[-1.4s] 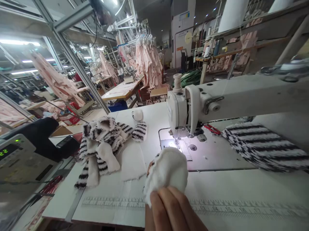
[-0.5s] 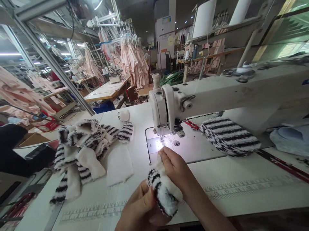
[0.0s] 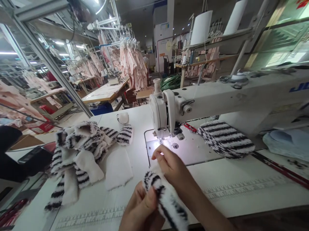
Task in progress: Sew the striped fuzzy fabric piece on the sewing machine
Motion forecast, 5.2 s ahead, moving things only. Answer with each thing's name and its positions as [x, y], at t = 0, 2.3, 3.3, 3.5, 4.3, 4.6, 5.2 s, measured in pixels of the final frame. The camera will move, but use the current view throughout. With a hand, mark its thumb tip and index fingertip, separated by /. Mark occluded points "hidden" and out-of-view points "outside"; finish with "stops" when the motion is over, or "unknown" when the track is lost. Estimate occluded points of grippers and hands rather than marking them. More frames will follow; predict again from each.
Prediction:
striped fuzzy fabric piece: [226, 137] hidden [161, 174] [158, 174] [153, 182] [148, 186] [151, 184]
white fuzzy fabric piece: [119, 167] [155, 180] hidden hidden hidden hidden hidden
sewn striped and white fuzzy piece: [165, 198] [124, 124] stops

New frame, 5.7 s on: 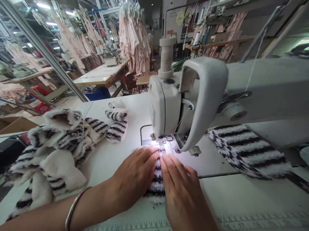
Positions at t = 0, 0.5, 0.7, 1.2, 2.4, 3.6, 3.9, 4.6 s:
striped fuzzy fabric piece: [157, 178] [156, 178] [156, 177] [156, 176] [154, 164] [149, 151] [150, 154] [152, 165]
left hand: [152, 166]/[163, 155] [150, 166]/[157, 160] [148, 174]/[152, 175] [150, 173]/[151, 174] [155, 189]/[158, 184] [151, 155]/[157, 154] [151, 158]/[157, 155] [149, 165]/[159, 158]
right hand: [173, 177]/[161, 159] [184, 175]/[164, 162] [193, 185]/[171, 177] [179, 171]/[165, 171] [171, 212]/[159, 189] [174, 183]/[155, 161] [183, 172]/[161, 156] [185, 169]/[162, 158]

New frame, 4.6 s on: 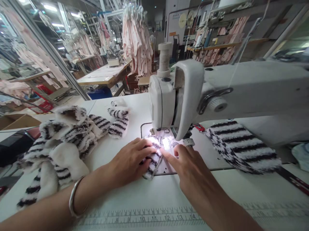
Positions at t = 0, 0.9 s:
striped fuzzy fabric piece: [152, 158] [152, 150]
left hand: [148, 158]/[158, 152] [161, 171]/[161, 170]
right hand: [182, 163]/[161, 153] [191, 188]/[165, 163]

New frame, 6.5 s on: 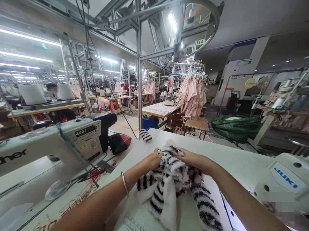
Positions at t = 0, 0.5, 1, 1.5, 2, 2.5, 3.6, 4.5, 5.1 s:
sewn striped and white fuzzy piece: hidden hidden hidden hidden [205, 171] [205, 171] [205, 171] [201, 168] [214, 167]
small striped fuzzy piece: [145, 135] [147, 138] [141, 134] [152, 142] [157, 145] stops

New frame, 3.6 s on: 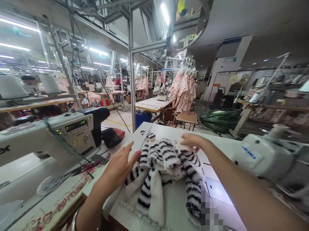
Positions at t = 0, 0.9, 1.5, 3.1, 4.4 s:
sewn striped and white fuzzy piece: [191, 157] [189, 153] [199, 150] outside [181, 144]
left hand: [140, 152]/[136, 142] [129, 165]/[124, 154] [130, 163]/[124, 152] [189, 207]/[188, 201] [146, 130]/[148, 128]
right hand: [177, 139]/[180, 140] [186, 146]/[188, 150] [204, 149]/[198, 147] [209, 221]/[208, 220] [182, 144]/[179, 137]

